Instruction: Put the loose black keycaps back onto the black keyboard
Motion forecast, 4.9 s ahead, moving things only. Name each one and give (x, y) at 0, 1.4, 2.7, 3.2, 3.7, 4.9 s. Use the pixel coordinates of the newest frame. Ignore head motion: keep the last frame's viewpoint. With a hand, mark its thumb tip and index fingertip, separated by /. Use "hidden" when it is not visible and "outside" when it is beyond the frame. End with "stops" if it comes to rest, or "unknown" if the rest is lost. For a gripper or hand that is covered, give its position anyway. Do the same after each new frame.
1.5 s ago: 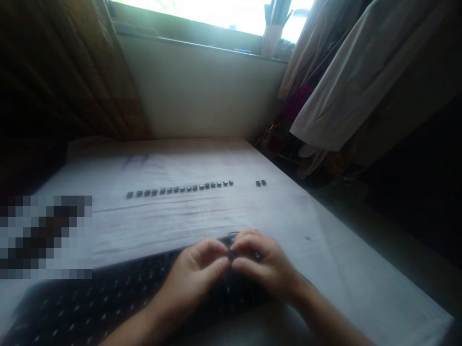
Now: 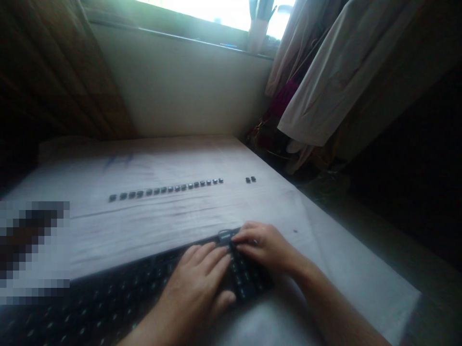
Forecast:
black keycap: (248, 180) (248, 180) (248, 180) (248, 180) hidden (245, 241)
left hand: (224, 289)/(232, 259) (241, 297)/(240, 250) (210, 265)/(209, 238) (208, 266)/(211, 238) (211, 267)/(210, 238) (217, 269)/(212, 237)
right hand: (240, 247)/(231, 245) (238, 242)/(236, 245) (238, 214)/(242, 219) (251, 183)/(247, 177) unknown

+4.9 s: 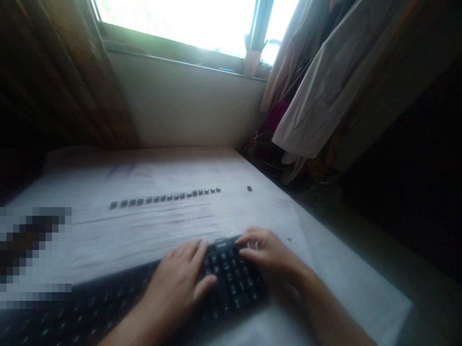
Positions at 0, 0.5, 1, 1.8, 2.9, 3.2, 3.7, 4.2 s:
left hand: (212, 276)/(209, 244) (234, 301)/(235, 259) (244, 294)/(239, 255) stops
right hand: (241, 251)/(235, 246) (242, 254)/(233, 249) (241, 253)/(232, 249) (242, 249)/(235, 252) (241, 247)/(236, 249) (240, 246)/(238, 250) (240, 248)/(236, 253) (244, 229)/(245, 234)

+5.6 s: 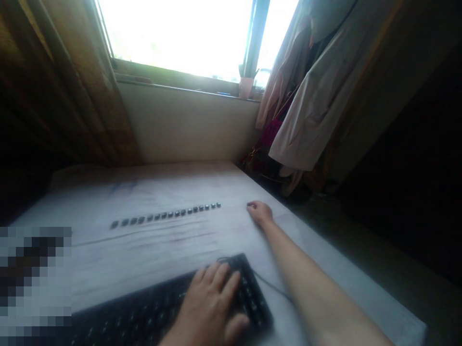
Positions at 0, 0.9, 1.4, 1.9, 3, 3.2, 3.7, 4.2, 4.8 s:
black keyboard: (144, 320) (144, 320) (144, 320) (144, 320) (144, 320) (144, 320) (155, 333) (190, 306) (207, 302)
black keycap: (250, 205) (248, 264) (250, 266) (249, 266) hidden hidden hidden hidden hidden
left hand: (242, 320)/(239, 275) (244, 318)/(242, 275) (244, 319)/(242, 275) (245, 317)/(243, 276) (197, 310)/(202, 283) (103, 328)/(115, 291) outside/(36, 325) (82, 329)/(81, 309) (79, 314)/(78, 298)
right hand: (247, 206)/(248, 204) (252, 274)/(246, 268) (252, 272)/(247, 269) (252, 272)/(247, 270) (247, 249)/(249, 255) (247, 251)/(246, 257) (247, 260)/(240, 254) (259, 244)/(255, 241) (206, 259)/(202, 250)

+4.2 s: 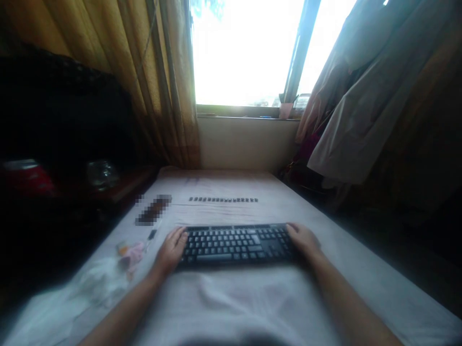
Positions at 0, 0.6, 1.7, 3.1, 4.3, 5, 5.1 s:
black keycap: (191, 199) (191, 199) (191, 199) (191, 199) (190, 199) (187, 221) (186, 223)
left hand: (185, 234)/(183, 227) (182, 229)/(180, 224) (180, 236)/(185, 231) (183, 236)/(188, 231) (191, 200)/(190, 196) (184, 225)/(187, 223) (183, 226)/(187, 223)
right hand: (287, 226)/(285, 226) (247, 216)/(244, 214) (221, 228)/(215, 225) (239, 215)/(234, 212) (234, 217)/(229, 215) (226, 223)/(218, 220) (221, 224)/(214, 223)

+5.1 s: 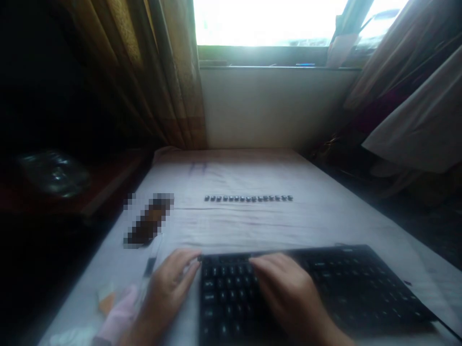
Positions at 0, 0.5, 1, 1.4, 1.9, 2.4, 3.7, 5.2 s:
left hand: (195, 262)/(200, 253) (197, 265)/(205, 256) (199, 264)/(205, 254) (198, 265)/(206, 260) (203, 270)/(206, 268) stops
right hand: (261, 269)/(250, 265) (211, 265)/(203, 257) (217, 260)/(213, 257) (214, 267)/(208, 264) (213, 272)/(208, 271) (211, 272)/(206, 271) (212, 269)/(207, 270) (215, 265)/(212, 269)

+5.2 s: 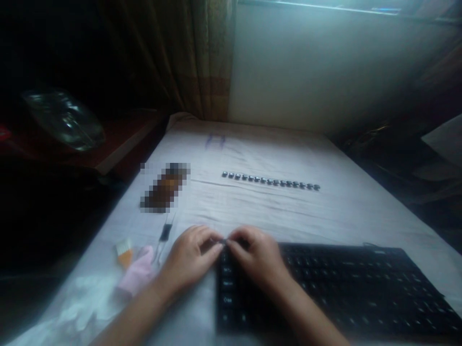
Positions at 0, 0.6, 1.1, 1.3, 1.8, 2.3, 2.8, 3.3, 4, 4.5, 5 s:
black keycap: (224, 174) (224, 174) (224, 174) (224, 174) (224, 174) (224, 174) (224, 174) (223, 173) (224, 194) (232, 231) (234, 235)
left hand: (218, 246)/(222, 244) (216, 242)/(221, 242) (214, 239)/(219, 240) (211, 235)/(214, 236) (207, 228)/(210, 229) (204, 223)/(207, 226) (216, 177)/(214, 171) (220, 173)/(217, 167) (219, 197)/(216, 190) (221, 235)/(225, 231) (225, 239)/(230, 236)
right hand: (231, 243)/(228, 246) (257, 235)/(250, 235) (265, 239)/(258, 242) (261, 239)/(255, 241) (278, 219)/(279, 233) (282, 218)/(290, 230) (280, 213)/(286, 225) (280, 211)/(286, 226) (279, 213)/(282, 226) (260, 216)/(254, 214) (238, 238)/(235, 236)

